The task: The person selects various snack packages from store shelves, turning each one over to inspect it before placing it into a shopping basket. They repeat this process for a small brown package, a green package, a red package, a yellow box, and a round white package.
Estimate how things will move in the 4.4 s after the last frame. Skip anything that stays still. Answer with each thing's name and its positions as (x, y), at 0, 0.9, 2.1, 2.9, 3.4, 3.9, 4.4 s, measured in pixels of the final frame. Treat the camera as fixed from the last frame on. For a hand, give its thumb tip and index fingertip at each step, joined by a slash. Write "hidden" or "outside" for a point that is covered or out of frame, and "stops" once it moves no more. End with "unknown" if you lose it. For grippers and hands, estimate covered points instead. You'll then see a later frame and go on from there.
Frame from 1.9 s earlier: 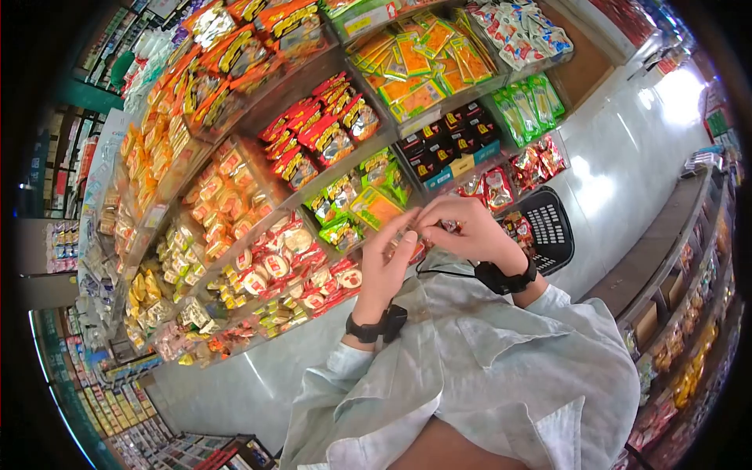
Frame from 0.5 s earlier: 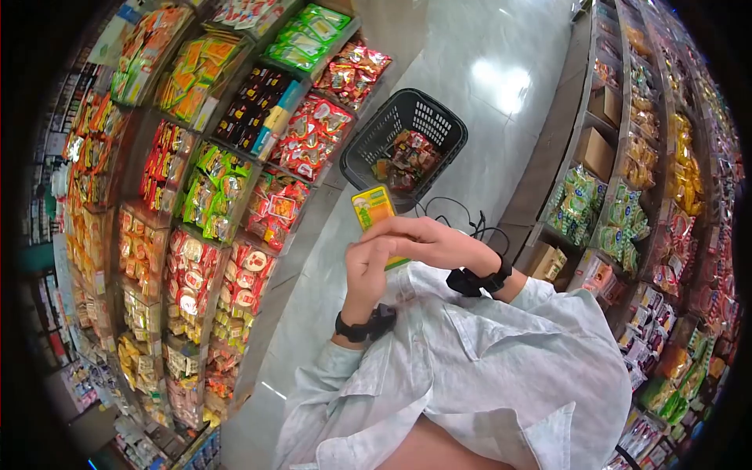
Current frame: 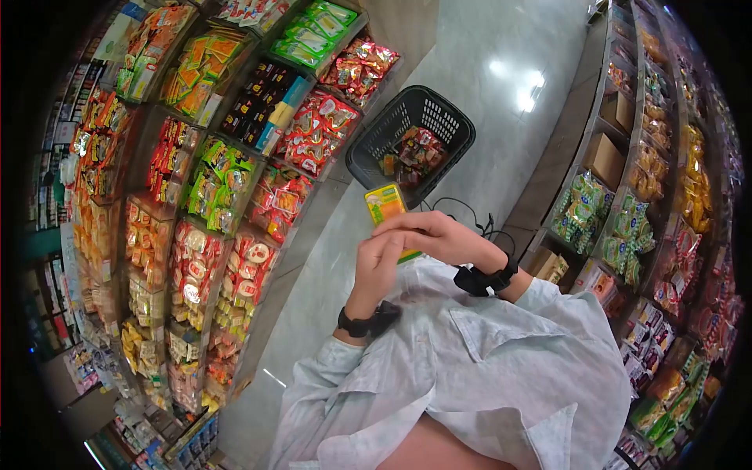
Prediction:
orange snack packet with green-yellow edges: (390, 216) (356, 188) hidden hidden hidden hidden hidden
left hand: (395, 236)/(409, 239) (361, 208)/(380, 203) (394, 140)/(403, 135) (258, 251)/(272, 247) (237, 252)/(246, 248) (205, 157)/(208, 150) (197, 111)/(186, 110)
right hand: (398, 239)/(380, 234) (362, 206)/(358, 199) (400, 132)/(386, 133) (261, 259)/(254, 245) (229, 255)/(226, 253) (201, 139)/(197, 134) (207, 88)/(204, 80)

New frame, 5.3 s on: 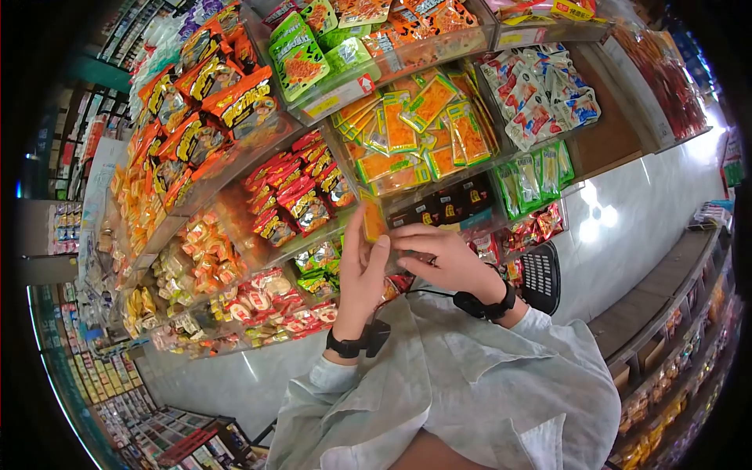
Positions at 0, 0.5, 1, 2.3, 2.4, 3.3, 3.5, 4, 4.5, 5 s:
orange snack packet with green-yellow edges: (374, 219) (372, 281) (379, 382) (510, 451) (511, 451) (495, 429) (497, 427) (529, 402) (572, 350) hidden
left hand: (383, 238)/(358, 201) (368, 311)/(361, 293) (370, 402)/(365, 395) (512, 460)/(520, 452) (514, 460)/(522, 452) (492, 434)/(495, 427) (496, 430)/(499, 422) (537, 403)/(538, 396) (571, 374)/(568, 360) (560, 386)/(559, 375)
right hand: (403, 264)/(392, 244) (390, 334)/(389, 328) (374, 405)/(375, 399) (522, 465)/(535, 455) (523, 465)/(536, 454) (495, 445)/(507, 432) (497, 440)/(507, 428) (543, 414)/(549, 400) (607, 357)/(612, 345) (595, 362)/(595, 354)

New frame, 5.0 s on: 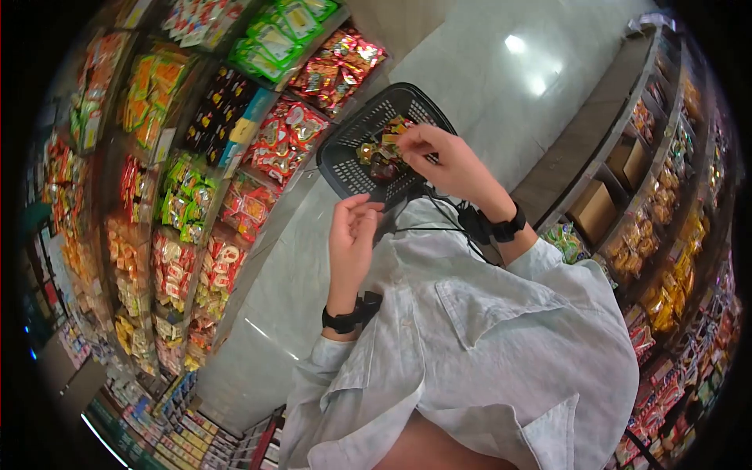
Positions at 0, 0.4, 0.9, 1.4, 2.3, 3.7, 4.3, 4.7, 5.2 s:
orange snack packet with green-yellow edges: hidden hidden hidden hidden hidden (191, 280) (292, 305) (322, 303) (295, 274)
left hand: (371, 212)/(367, 197) (313, 274)/(312, 262) (241, 327)/(242, 320) (231, 318)/(232, 311) (182, 220)/(184, 213) (199, 286)/(204, 276) (303, 322)/(307, 307) (328, 323)/(334, 308) (302, 294)/(309, 280)
right hand: (413, 156)/(405, 145) (322, 256)/(317, 245) (244, 329)/(240, 320) (220, 316)/(215, 307) (169, 110)/(164, 90) (205, 305)/(196, 298) (307, 328)/(311, 321) (334, 332)/(337, 322) (304, 307)/(311, 298)

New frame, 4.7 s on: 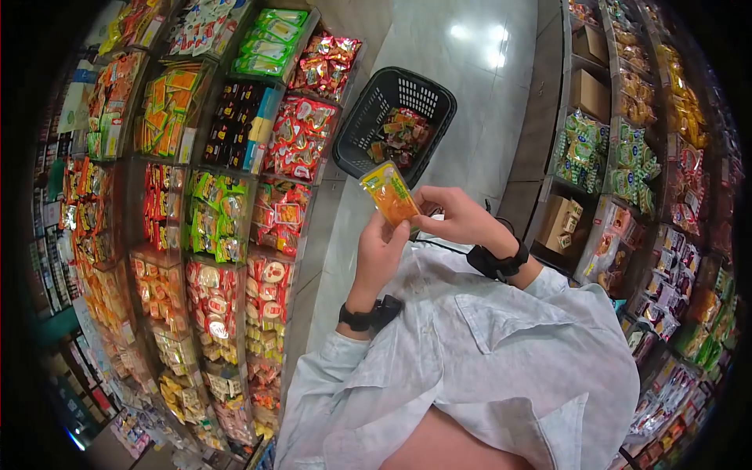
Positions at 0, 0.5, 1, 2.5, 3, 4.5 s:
orange snack packet with green-yellow edges: (390, 195) (351, 174) (335, 144) hidden hidden hidden
left hand: (405, 223)/(405, 205) (364, 196)/(368, 181) (349, 158)/(352, 150) (396, 88)/(397, 87) (339, 201)/(341, 197) (204, 183)/(204, 179)
right hand: (416, 220)/(415, 213) (371, 199)/(376, 191) (357, 156)/(362, 151) (400, 76)/(400, 78) (339, 195)/(338, 190) (180, 141)/(175, 138)

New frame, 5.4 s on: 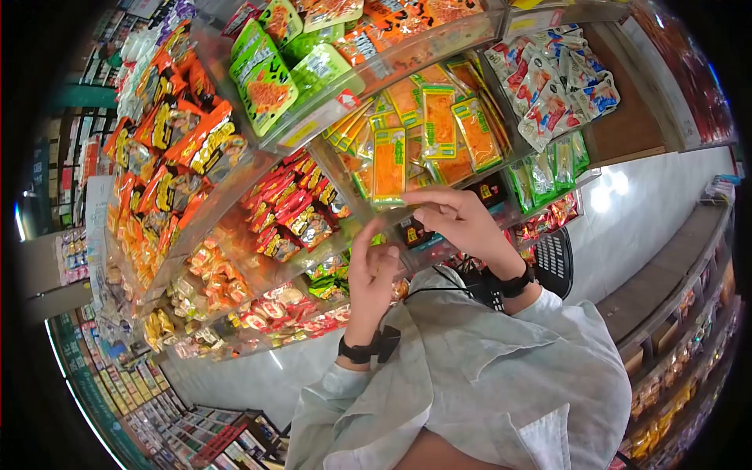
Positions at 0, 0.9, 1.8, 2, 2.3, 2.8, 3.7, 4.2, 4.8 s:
orange snack packet with green-yellow edges: (389, 166) (375, 327) (403, 404) (435, 406) (508, 400) hidden hidden hidden hidden
left hand: (392, 251)/(377, 218) (366, 351)/(367, 336) (405, 414)/(407, 398) (436, 416)/(440, 401) (497, 409)/(502, 393) (522, 406)/(527, 397) (444, 427)/(447, 419) (365, 415)/(371, 413) (324, 382)/(322, 372)
right hand: (418, 217)/(404, 200) (384, 363)/(381, 357) (410, 429)/(410, 425) (444, 426)/(445, 423) (515, 416)/(521, 408) (543, 409)/(544, 401) (449, 425)/(441, 418) (365, 423)/(358, 419) (309, 366)/(304, 359)

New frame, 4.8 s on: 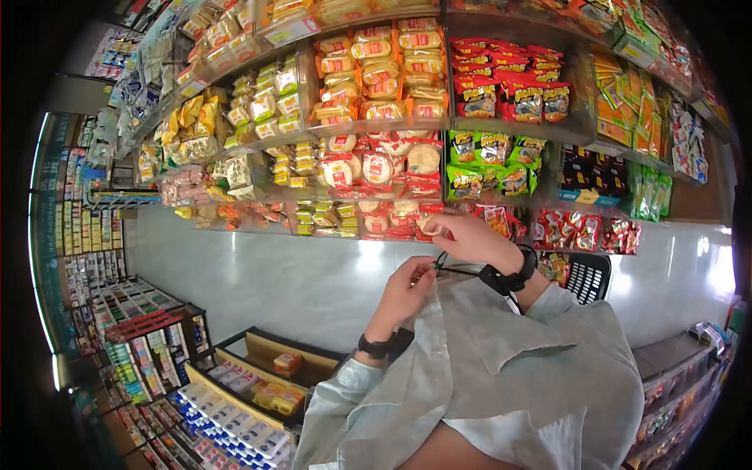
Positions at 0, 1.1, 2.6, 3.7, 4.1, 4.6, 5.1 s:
round rice cracker pack with red edges: (423, 159) (424, 161) (407, 306) (510, 374) (585, 351) hidden hidden
left hand: (432, 275)/(432, 262) (460, 218)/(458, 204) (400, 305)/(407, 294) (514, 377)/(515, 367) (566, 369)/(586, 339) (560, 340)/(567, 331) (515, 364)/(516, 354)
right hand: (437, 240)/(431, 229) (444, 173)/(436, 164) (412, 320)/(416, 310) (514, 396)/(536, 387) (562, 376)/(591, 375) (558, 349)/(570, 337) (517, 371)/(523, 360)

